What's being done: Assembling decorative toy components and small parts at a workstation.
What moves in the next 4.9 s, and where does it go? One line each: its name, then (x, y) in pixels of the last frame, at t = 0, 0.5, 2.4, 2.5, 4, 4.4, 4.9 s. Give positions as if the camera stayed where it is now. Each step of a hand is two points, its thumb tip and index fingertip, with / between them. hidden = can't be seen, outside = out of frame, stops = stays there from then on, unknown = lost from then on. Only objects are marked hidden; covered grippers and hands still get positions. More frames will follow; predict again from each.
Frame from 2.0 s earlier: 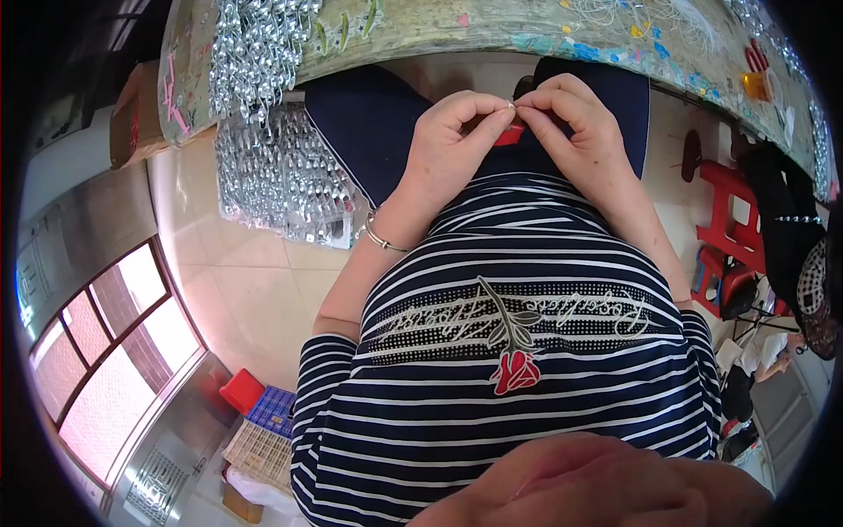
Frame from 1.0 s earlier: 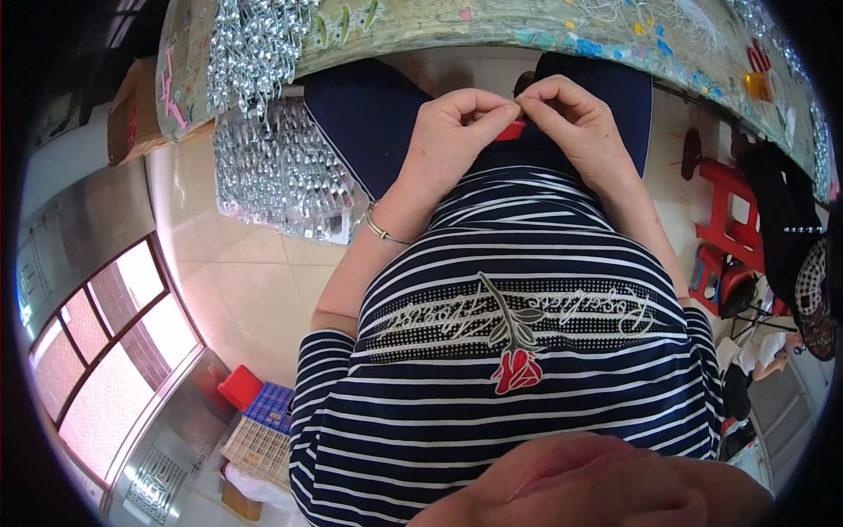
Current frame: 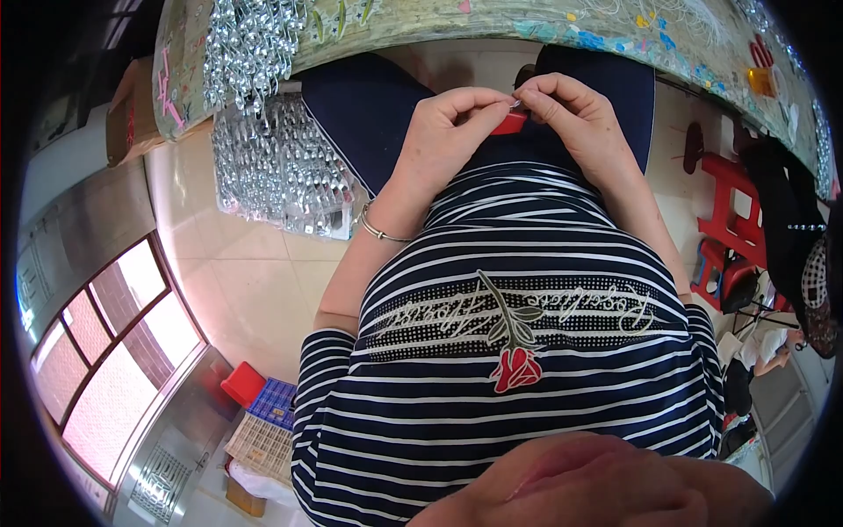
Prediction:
silver spiral strip: hidden hidden hidden hidden (512, 105) (457, 130) (436, 136)
thin white string: (515, 100) (513, 103) (519, 103) (517, 103) (519, 101) (520, 96) (524, 82)
left hand: (504, 111)/(508, 102) (505, 112)/(504, 106) (496, 116)/(496, 112) (494, 115)/(495, 110) (502, 116)/(504, 106) (485, 137)/(491, 115) (428, 155)/(426, 142)
right hand: (531, 97)/(518, 93) (529, 99)/(516, 95) (535, 95)/(527, 101) (538, 95)/(529, 102) (535, 93)/(521, 93) (573, 62)/(561, 69) (609, 47)/(596, 48)

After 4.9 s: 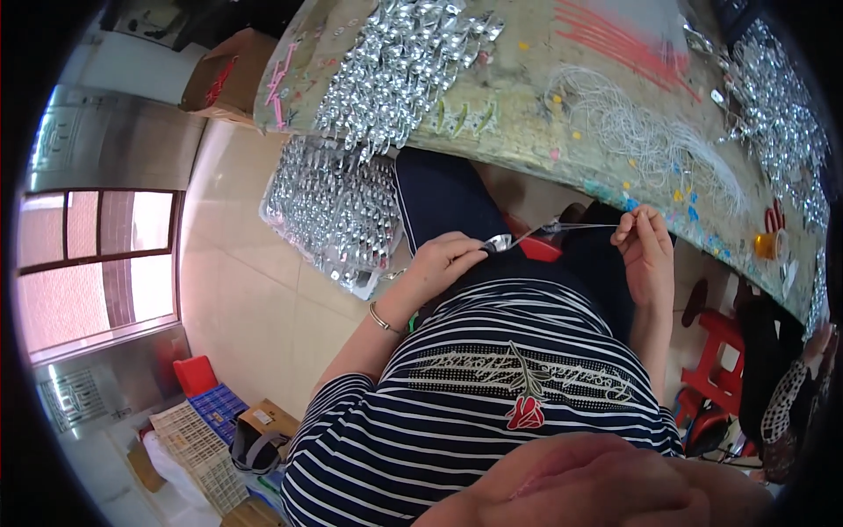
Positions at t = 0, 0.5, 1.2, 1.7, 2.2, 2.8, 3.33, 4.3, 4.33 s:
silver spiral strip: (493, 245) (385, 59) hidden hidden hidden hidden hidden hidden hidden
silver spiral strip: hidden hidden hidden (718, 138) (597, 125) (527, 84) (542, 185) (559, 193) (559, 193)
silver spiral strip: hidden hidden hidden hidden (681, 48) (634, 62) stops
left hand: (481, 258)/(482, 247) (387, 75)/(383, 65) (446, 113)/(448, 92) (473, 181)/(483, 171) (559, 145)/(562, 109) (518, 117)/(528, 116) (527, 206)/(536, 197) (557, 211)/(563, 199) (556, 210)/(563, 198)
right hand: (644, 214)/(635, 213) (610, 230)/(601, 226) (713, 161)/(710, 150) (730, 119)/(724, 123) (577, 190)/(574, 186) (617, 156)/(613, 146) (637, 134)/(641, 131) (556, 230)/(552, 229) (556, 230)/(552, 230)

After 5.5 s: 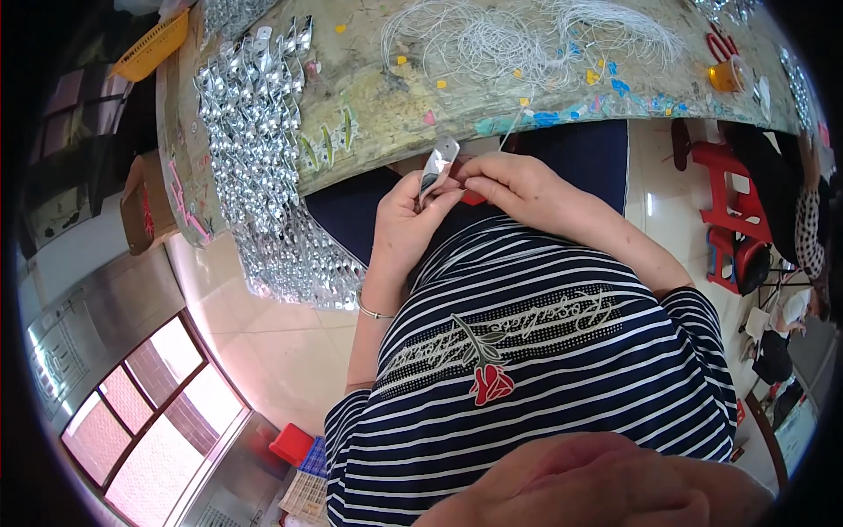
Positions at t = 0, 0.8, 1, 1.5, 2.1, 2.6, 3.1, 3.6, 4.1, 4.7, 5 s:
silver spiral strip: (436, 170) (410, 163) (420, 159) (444, 147) (441, 150) (439, 151) (453, 162) (446, 157) (437, 155) (443, 158) (452, 159)
thin white string: (508, 132) (502, 138) (499, 140) (494, 145) (456, 148) (467, 145) stops
left hand: (457, 197)/(451, 184) (430, 188)/(431, 172) (420, 182)/(434, 166) (451, 179)/(443, 144) (453, 183)/(445, 145) (443, 179)/(442, 151) (457, 188)/(455, 161) (453, 187)/(448, 156) (448, 183)/(438, 152) (451, 188)/(439, 153) (457, 195)/(450, 158)
right hand: (477, 182)/(468, 171) outside outside (516, 115)/(502, 117) (478, 134)/(472, 137) (483, 142)/(477, 141) (482, 145)/(477, 138) (487, 143)/(485, 136) (488, 148)/(487, 143) (488, 149)/(485, 144) (483, 146)/(480, 140)

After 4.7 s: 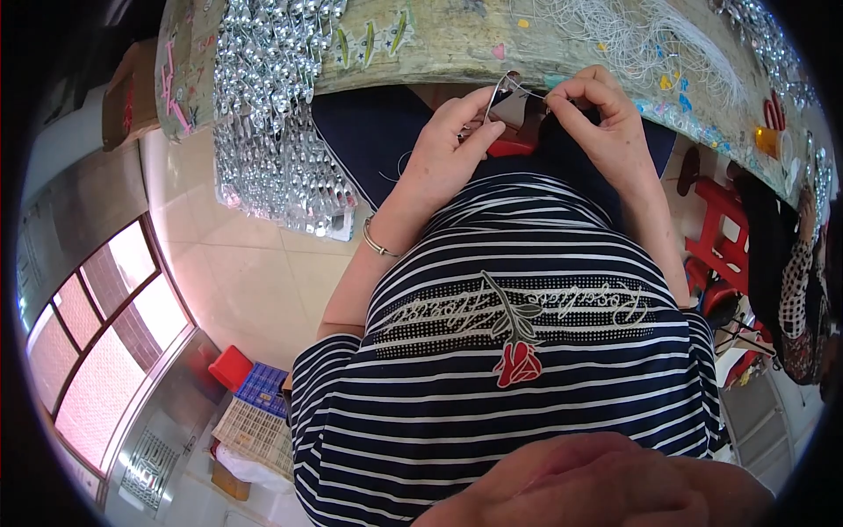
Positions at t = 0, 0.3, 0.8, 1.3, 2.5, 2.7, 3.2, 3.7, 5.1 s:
silver spiral strip: (501, 96) (510, 100) (519, 114) hidden (486, 166) hidden hidden hidden hidden
left hand: (501, 129)/(496, 90) (505, 139)/(506, 99) (512, 160)/(520, 105) (498, 159)/(507, 120) (517, 142)/(519, 144) (516, 149)/(519, 149) (505, 145)/(508, 144) (504, 151)/(506, 153) (507, 163)/(509, 164)
right hand: (556, 105)/(555, 99) (551, 100)/(549, 93) (545, 114)/(546, 109) (528, 117)/(529, 114) (520, 131)/(513, 129) (519, 134)/(514, 133) (521, 136)/(517, 135) (514, 137)/(511, 138) (522, 134)/(518, 138)

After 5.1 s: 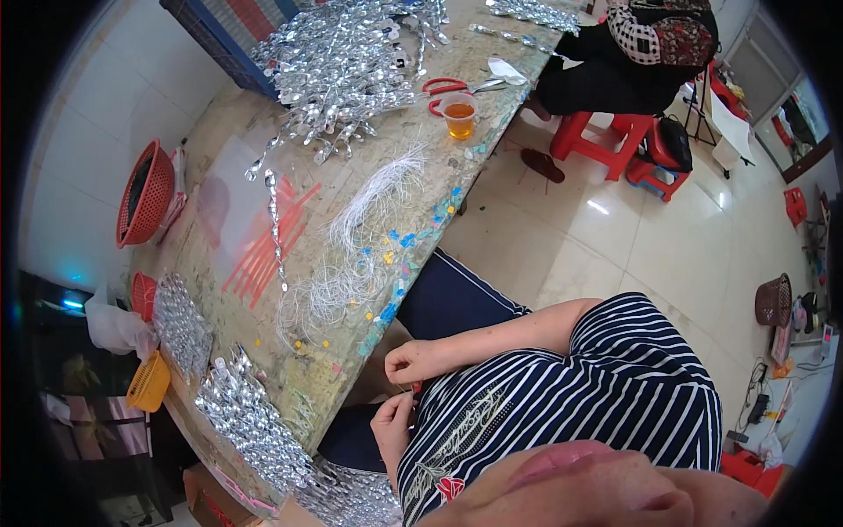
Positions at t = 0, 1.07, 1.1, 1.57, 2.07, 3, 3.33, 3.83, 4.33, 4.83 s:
thin white string: hidden hidden hidden hidden hidden (417, 387) (413, 394) (410, 386) (434, 356) (432, 353)
left hand: (409, 398)/(412, 395) (403, 391)/(407, 389) (403, 391)/(407, 388) (413, 387)/(418, 387) (418, 389)/(420, 386) (412, 395)/(414, 394) (401, 403)/(404, 402) (392, 405)/(394, 406) (409, 393)/(409, 393) (409, 391)/(409, 391)
right hand: (391, 381)/(397, 383) (393, 383)/(397, 383) (393, 382)/(398, 383) (403, 381)/(407, 380) (412, 385)/(416, 386) (424, 390)/(425, 384) (426, 385)/(426, 380) (426, 368)/(428, 365) (448, 336)/(451, 332) (443, 331)/(445, 326)

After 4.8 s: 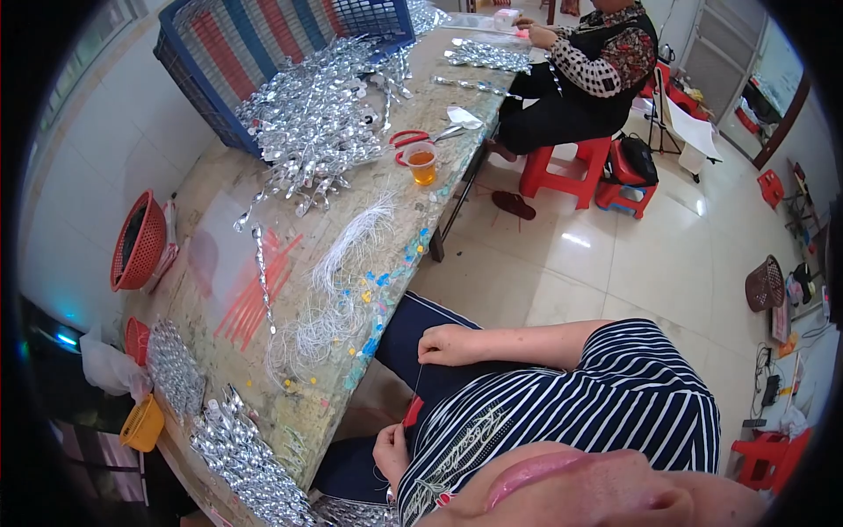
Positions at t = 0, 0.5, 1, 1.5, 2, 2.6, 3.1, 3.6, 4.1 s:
thin white string: (416, 387) (415, 387) (412, 391) (394, 420) (393, 413) (393, 411) (395, 407) stops
left hand: (399, 427)/(398, 428) (397, 428)/(398, 429) (393, 434)/(393, 432) (374, 426)/(376, 422) (389, 417)/(393, 415) (395, 421)/(397, 420) (396, 422)/(397, 421) (393, 418)/(396, 415) (391, 412)/(393, 410)
right hand: (422, 362)/(425, 358) (422, 362)/(424, 358) (420, 365)/(423, 362) (401, 401)/(401, 397) (394, 409)/(395, 405) (393, 405)/(396, 398) (394, 396)/(397, 392) (395, 397)/(396, 395) (386, 397)/(389, 397)

